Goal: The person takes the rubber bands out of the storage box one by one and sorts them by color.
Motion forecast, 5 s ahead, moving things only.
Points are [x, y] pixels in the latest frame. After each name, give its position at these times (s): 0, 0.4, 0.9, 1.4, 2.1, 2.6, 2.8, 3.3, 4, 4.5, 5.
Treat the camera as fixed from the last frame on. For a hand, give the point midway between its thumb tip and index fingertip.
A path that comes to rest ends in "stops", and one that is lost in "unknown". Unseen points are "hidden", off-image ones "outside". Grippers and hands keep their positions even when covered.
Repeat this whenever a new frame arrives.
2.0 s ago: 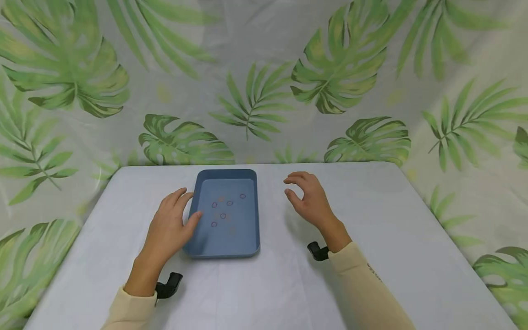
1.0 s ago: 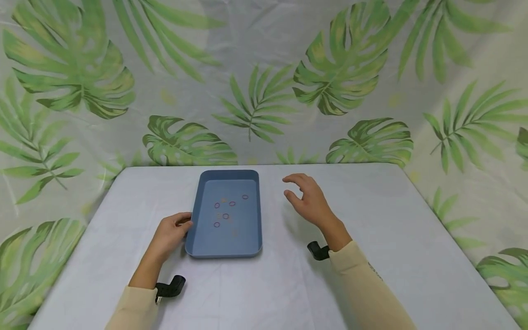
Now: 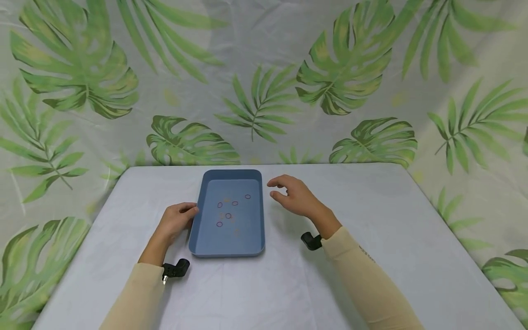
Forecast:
red rubber band: [248, 196] [248, 196] [248, 196] [248, 196] [251, 196] hidden hidden hidden [275, 177] [288, 176] [305, 178]
right hand: [273, 189] [272, 188] [257, 183] [252, 187] [254, 194] [255, 194] [255, 194] [255, 182] [279, 175] [292, 173] [308, 178]

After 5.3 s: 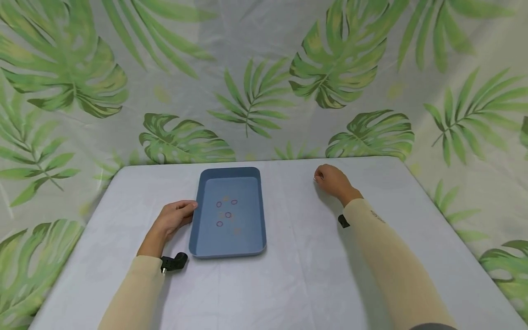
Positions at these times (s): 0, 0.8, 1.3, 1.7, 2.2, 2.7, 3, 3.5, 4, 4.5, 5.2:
right hand: [318, 178] [321, 182] [314, 183] [313, 184] [314, 183] [294, 173] [275, 172] [254, 173] [237, 188] [240, 195] [239, 198]

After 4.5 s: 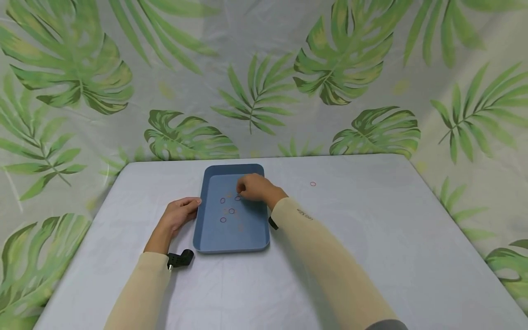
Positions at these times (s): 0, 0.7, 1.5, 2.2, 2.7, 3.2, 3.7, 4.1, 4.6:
red rubber band: [238, 198] [239, 198] [238, 197] [257, 169] [284, 160] [311, 163] [320, 170] [319, 177] [323, 182]
right hand: [243, 192] [242, 195] [242, 195] [260, 169] [287, 160] [314, 162] [322, 168] [322, 174] [327, 180]

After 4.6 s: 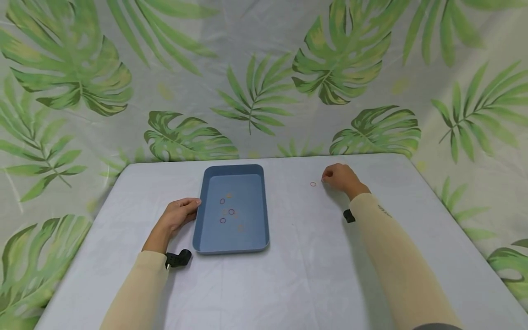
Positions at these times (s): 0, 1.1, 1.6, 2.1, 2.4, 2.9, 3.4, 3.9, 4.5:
right hand: [326, 180] [326, 183] [310, 171] [272, 175] [250, 193] [244, 218] [243, 224] stops

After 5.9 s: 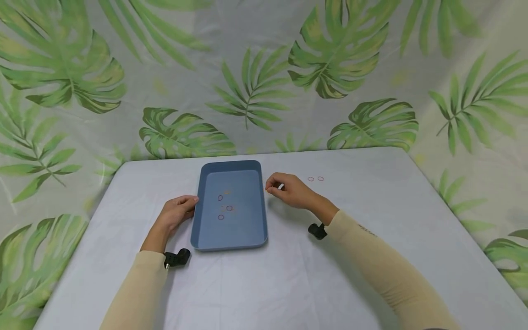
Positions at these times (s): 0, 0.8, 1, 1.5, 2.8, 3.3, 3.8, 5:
orange-yellow rubber band: [266, 192] [292, 186] [298, 186] [308, 189] hidden hidden hidden [312, 191]
right hand: [271, 190] [296, 184] [301, 184] [311, 186] [317, 189] [304, 183] [268, 182] [238, 202]

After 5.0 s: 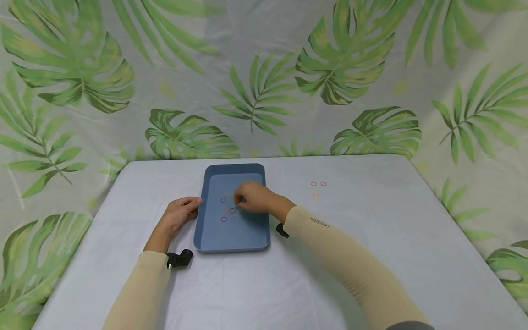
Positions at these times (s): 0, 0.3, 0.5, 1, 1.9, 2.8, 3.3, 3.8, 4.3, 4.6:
orange-yellow rubber band: [238, 214] [238, 214] [238, 214] [237, 213] [241, 198] [281, 175] [316, 177] [328, 184] [327, 193] [326, 195]
right hand: [242, 204] [242, 207] [242, 208] [240, 211] [245, 197] [284, 173] [318, 174] [331, 182] [331, 190] [329, 192]

